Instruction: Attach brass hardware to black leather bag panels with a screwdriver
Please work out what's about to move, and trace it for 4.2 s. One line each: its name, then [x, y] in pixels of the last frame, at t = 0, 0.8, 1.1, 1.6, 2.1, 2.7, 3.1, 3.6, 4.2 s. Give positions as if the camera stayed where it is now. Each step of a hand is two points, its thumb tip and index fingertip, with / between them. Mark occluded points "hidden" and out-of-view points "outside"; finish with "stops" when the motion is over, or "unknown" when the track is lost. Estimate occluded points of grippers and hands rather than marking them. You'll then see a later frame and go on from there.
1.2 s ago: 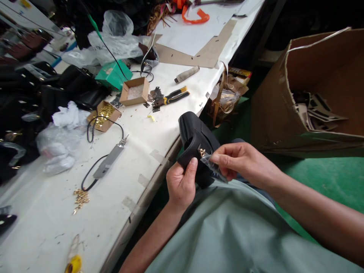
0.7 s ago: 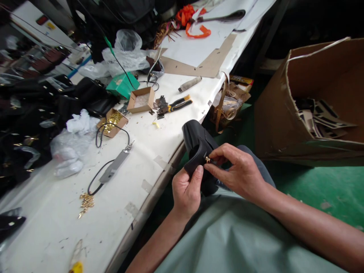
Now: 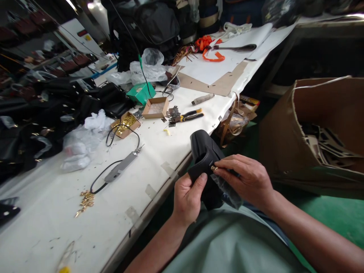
black leather handbag: [206, 165] [200, 169] [194, 172] [177, 169] [146, 174] [137, 183] [128, 185] stops
yellow tape strip: [167, 132] [167, 132] [167, 132] hidden hidden [165, 133] [138, 130] [111, 152] [109, 155]
left hand: [204, 176]/[207, 168] [195, 159]/[198, 151] [184, 145]/[187, 138] [153, 142]/[155, 137] [112, 158]/[117, 152] [106, 163]/[114, 158] [104, 162]/[114, 156] [104, 162]/[115, 154] [104, 161]/[115, 152]
right hand: [217, 171]/[217, 167] [200, 151]/[204, 153] [188, 135]/[191, 139] [182, 132]/[186, 138] [169, 136]/[173, 139] [164, 135]/[168, 132] [141, 133]/[143, 136] [117, 150]/[113, 152] [117, 152]/[108, 155]

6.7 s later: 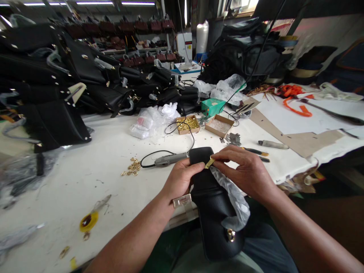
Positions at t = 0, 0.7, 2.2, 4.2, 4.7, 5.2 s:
black leather handbag: [218, 203] [218, 205] [218, 197] [186, 84] stops
yellow tape strip: [209, 163] [211, 159] [216, 154] hidden hidden hidden
right hand: [216, 163]/[211, 160] [214, 160]/[215, 162] [240, 162]/[236, 152] [184, 71]/[185, 75] [186, 89]/[186, 84] [246, 156]/[251, 146]

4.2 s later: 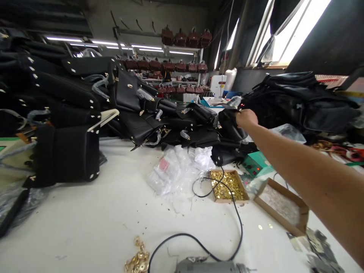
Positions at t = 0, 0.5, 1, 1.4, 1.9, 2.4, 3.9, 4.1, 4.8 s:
right hand: [237, 115]/[235, 118] [248, 142]/[245, 134] outside outside unknown

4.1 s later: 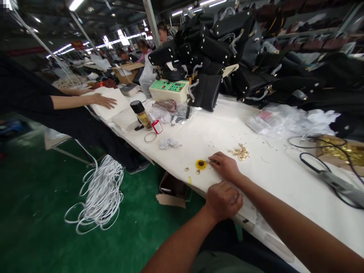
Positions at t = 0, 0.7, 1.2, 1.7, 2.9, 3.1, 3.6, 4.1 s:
yellow tape roll: [201, 164] [201, 165] [194, 158] stops
awl with pale handle: [209, 160] [208, 164] [202, 158] [203, 154] [167, 164] [168, 165] [173, 171] [185, 178]
left hand: [239, 196]/[237, 198] [203, 169]/[194, 152] [197, 161]/[190, 147] [167, 148]/[160, 142] [157, 162]/[160, 162] [160, 165]/[158, 164] [173, 172]/[173, 169] [168, 170]/[166, 170]
right hand: [212, 163]/[209, 159] [213, 166]/[210, 163] [205, 158]/[203, 158] [205, 152]/[203, 153] [168, 165]/[167, 167] [168, 170]/[167, 171] [177, 181]/[175, 183] [194, 197]/[193, 198]

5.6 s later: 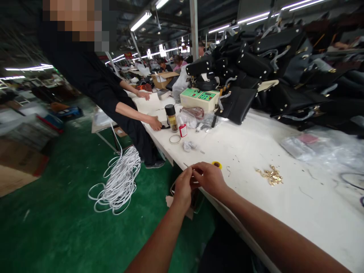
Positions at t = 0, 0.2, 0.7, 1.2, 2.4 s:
awl with pale handle: [191, 170] [183, 183] [172, 200] [176, 210] outside
small metal plate: hidden hidden [202, 153] [193, 175] hidden
left hand: [191, 168]/[195, 168] [181, 177]/[186, 178] [174, 194]/[181, 193] [177, 201]/[184, 203] outside
right hand: [194, 172]/[190, 171] [195, 166]/[193, 166] [204, 154]/[205, 155] [197, 178]/[195, 176] outside

